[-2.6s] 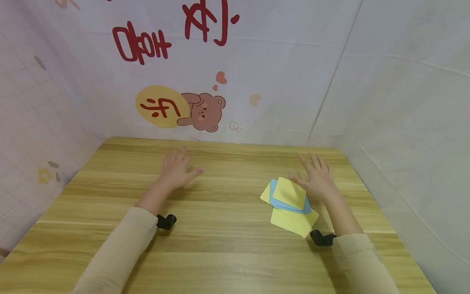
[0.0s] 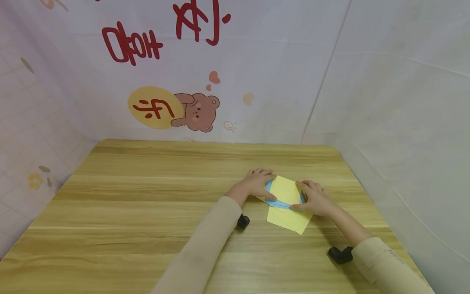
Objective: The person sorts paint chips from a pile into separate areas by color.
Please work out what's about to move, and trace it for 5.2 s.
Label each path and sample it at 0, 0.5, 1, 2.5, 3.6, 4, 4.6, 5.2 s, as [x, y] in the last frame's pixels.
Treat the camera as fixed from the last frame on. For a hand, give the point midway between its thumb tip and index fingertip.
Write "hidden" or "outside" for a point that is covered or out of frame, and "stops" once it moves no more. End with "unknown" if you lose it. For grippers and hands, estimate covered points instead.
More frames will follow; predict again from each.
yellow square paint chip: [286, 191] [285, 191] [286, 190] [250, 183] [226, 180] stops
left hand: [278, 187] [279, 189] [280, 191] [243, 185] [219, 182] [219, 183] [219, 181] [227, 182]
right hand: [295, 195] [295, 195] [296, 194] [259, 186] [234, 181] [234, 182] [236, 183] [245, 188]

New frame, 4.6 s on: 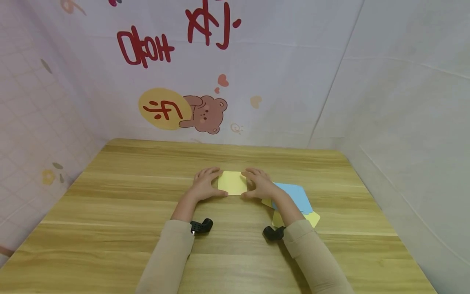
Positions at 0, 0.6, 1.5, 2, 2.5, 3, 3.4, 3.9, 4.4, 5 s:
blue square paint chip: [293, 196] [293, 196] [293, 196] [293, 196] [289, 197] [290, 197] [290, 197] [289, 196] [284, 199] [272, 204]
left hand: [225, 182] [234, 183] [265, 196] [275, 197] [278, 196] [280, 197] [280, 197] [279, 197] [274, 200] [262, 206]
right hand: [242, 185] [251, 190] [278, 199] [288, 200] [293, 198] [294, 199] [294, 199] [293, 199] [289, 202] [278, 207]

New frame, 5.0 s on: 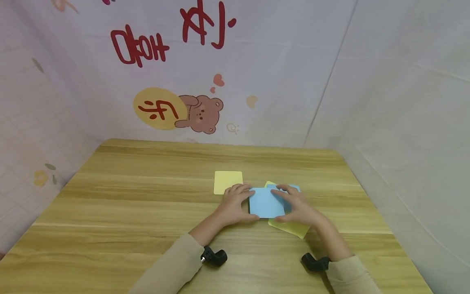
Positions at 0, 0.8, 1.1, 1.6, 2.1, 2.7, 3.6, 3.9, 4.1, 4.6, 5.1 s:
blue square paint chip: [267, 203] [245, 211] [238, 215] [229, 216] [229, 218] [225, 216] stops
left hand: [258, 205] [236, 215] [228, 218] [220, 220] [220, 220] [232, 214] [268, 203] [274, 200] stops
right hand: [274, 206] [253, 216] [245, 219] [236, 220] unknown

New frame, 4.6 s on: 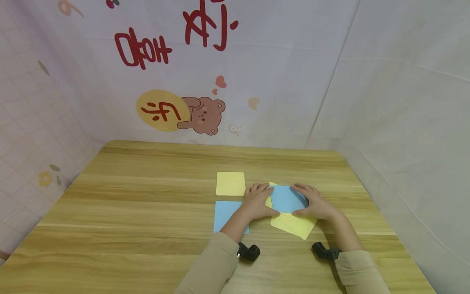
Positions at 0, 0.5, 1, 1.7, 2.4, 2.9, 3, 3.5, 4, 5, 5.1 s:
blue square paint chip: [289, 199] [289, 199] [284, 198] [261, 206] [240, 215] [232, 217] [231, 218] [233, 220] [227, 218] stops
left hand: [278, 201] [279, 201] [275, 201] [251, 209] [231, 219] [223, 221] unknown
right hand: [293, 201] [292, 201] [289, 202] [269, 210] [248, 219] [239, 221] [239, 221] [241, 221] [257, 215] [289, 202] [290, 201]

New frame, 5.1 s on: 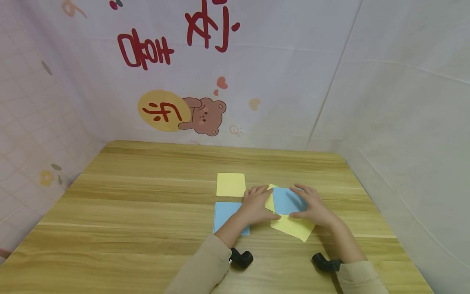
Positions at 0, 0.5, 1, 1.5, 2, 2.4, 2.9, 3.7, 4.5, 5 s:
blue square paint chip: [290, 201] [292, 201] [291, 201] [291, 201] [284, 201] [272, 205] [256, 211] [231, 219] [230, 220] [235, 219]
left hand: [278, 204] [282, 203] [282, 204] [282, 204] [276, 204] [264, 208] [247, 214] [224, 222] [222, 223] [224, 219]
right hand: [290, 202] [295, 203] [296, 203] [296, 203] [290, 204] [279, 208] [264, 215] [241, 223] [238, 223] [245, 220]

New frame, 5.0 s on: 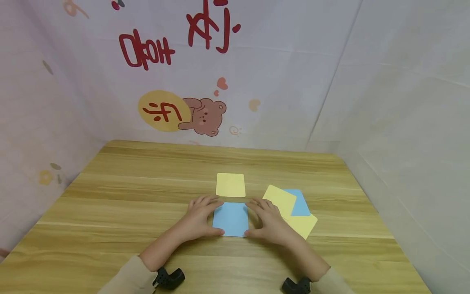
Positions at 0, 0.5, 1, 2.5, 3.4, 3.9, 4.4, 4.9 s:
yellow square paint chip: [280, 199] [280, 199] [280, 199] [278, 201] [273, 195] [258, 189] [240, 185] [231, 183]
left hand: [224, 219] [247, 213] [264, 202] [275, 200] [270, 196] [254, 190] [237, 187] [227, 185]
right hand: [245, 220] [268, 209] [282, 203] [286, 204] [281, 200] [265, 194] [247, 188] [238, 186]

